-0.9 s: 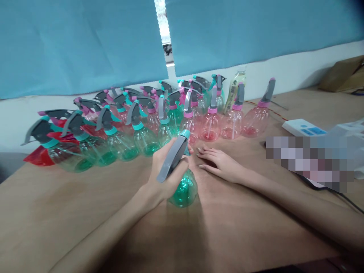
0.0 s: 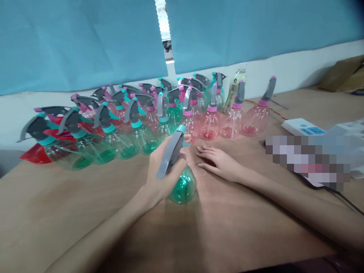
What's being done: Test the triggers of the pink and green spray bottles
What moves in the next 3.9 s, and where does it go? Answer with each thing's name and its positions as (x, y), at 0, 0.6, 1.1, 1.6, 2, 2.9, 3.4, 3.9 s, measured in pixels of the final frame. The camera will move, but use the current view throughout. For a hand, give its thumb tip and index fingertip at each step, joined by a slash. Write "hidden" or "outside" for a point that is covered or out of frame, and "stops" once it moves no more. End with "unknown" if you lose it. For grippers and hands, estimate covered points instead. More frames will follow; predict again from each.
left hand: (185, 156)/(189, 143) (186, 158)/(190, 142) (193, 157)/(192, 143) (190, 153)/(192, 144) (190, 150)/(183, 157) (186, 153)/(190, 146) (191, 161)/(194, 141) (191, 165)/(193, 143)

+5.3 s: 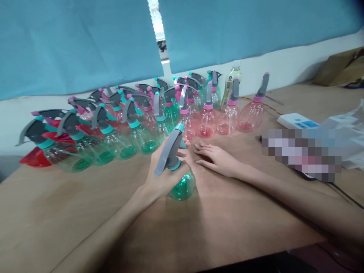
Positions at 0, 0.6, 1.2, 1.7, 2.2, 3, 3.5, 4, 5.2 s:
green spray bottle with grey trigger head: (180, 173) (180, 172) (179, 172) (177, 174) (95, 205) (30, 175) (40, 170) (34, 163) (34, 163)
green spray bottle with grey trigger head: (64, 153) (64, 153) (64, 153) (64, 153) (64, 153) (65, 161) (65, 162) (66, 206) (174, 175)
left hand: (185, 162)/(186, 145) (186, 160)/(186, 147) (193, 163)/(182, 138) (189, 179)/(179, 151) (104, 205)/(100, 187) (38, 170)/(28, 165) (45, 166)/(31, 161) (38, 213)/(42, 188) (182, 151)/(177, 142)
right hand: (197, 162)/(192, 154) (197, 162)/(193, 153) (196, 162)/(192, 153) (202, 165)/(197, 156) (141, 170)/(142, 167) (47, 173)/(69, 155) (44, 174)/(68, 159) (52, 228)/(68, 190) (191, 163)/(189, 153)

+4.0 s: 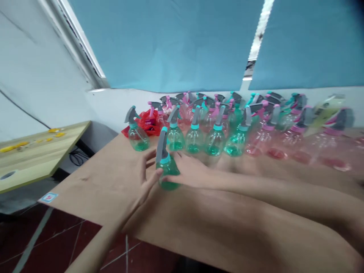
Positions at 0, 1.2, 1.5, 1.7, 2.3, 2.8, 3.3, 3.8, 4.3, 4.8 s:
green spray bottle with grey trigger head: (167, 168) (271, 177) (276, 176) (279, 176) (277, 176) (273, 175) (275, 175) (273, 175) (274, 175) (278, 176)
left hand: (158, 165)/(154, 149) (287, 157)/(276, 148) (281, 158)/(279, 155) (281, 161)/(283, 157) (279, 161)/(280, 158) (278, 159)/(278, 154) (280, 160)/(280, 150) (279, 160)/(280, 149) (281, 160)/(280, 149) (281, 161)/(279, 156)
right hand: (162, 179)/(166, 157) (262, 173)/(256, 163) stops

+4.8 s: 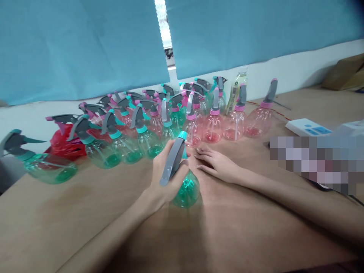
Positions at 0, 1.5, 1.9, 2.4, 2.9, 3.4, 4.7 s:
left hand: (186, 163)/(183, 158) (186, 162)/(190, 147) (187, 161)/(189, 146) (187, 161)/(190, 144) (186, 164)/(187, 160) (186, 164)/(188, 159) (187, 161)/(189, 149)

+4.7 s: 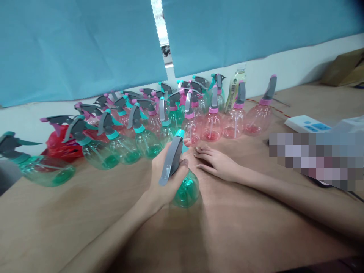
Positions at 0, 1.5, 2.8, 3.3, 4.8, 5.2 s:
left hand: (186, 160)/(188, 149) (185, 163)/(187, 157) (186, 159)/(186, 151) (187, 159)/(186, 151) (188, 161)/(188, 161) (188, 161)/(188, 156)

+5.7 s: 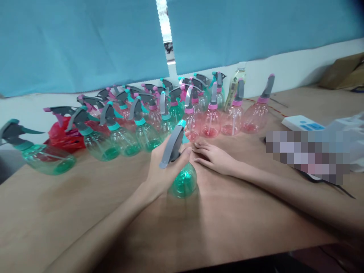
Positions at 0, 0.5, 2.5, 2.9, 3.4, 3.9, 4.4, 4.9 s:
green spray bottle with grey trigger head: (181, 171) (181, 170) (88, 156) (90, 153) (73, 156) (70, 152) stops
green spray bottle with grey trigger head: (100, 143) (100, 143) (100, 150) (99, 151) (94, 168) (117, 208) (181, 180) (182, 177)
left hand: (190, 149)/(188, 148) (194, 154)/(187, 144) (71, 156)/(66, 152) (72, 153)/(65, 147) (62, 167)/(54, 160) (124, 184)/(109, 158) (188, 154)/(185, 141) (187, 158)/(192, 144)
right hand: (195, 160)/(191, 152) (196, 160)/(192, 154) (88, 158)/(105, 137) (85, 160)/(105, 140) (82, 179)/(99, 151) unknown

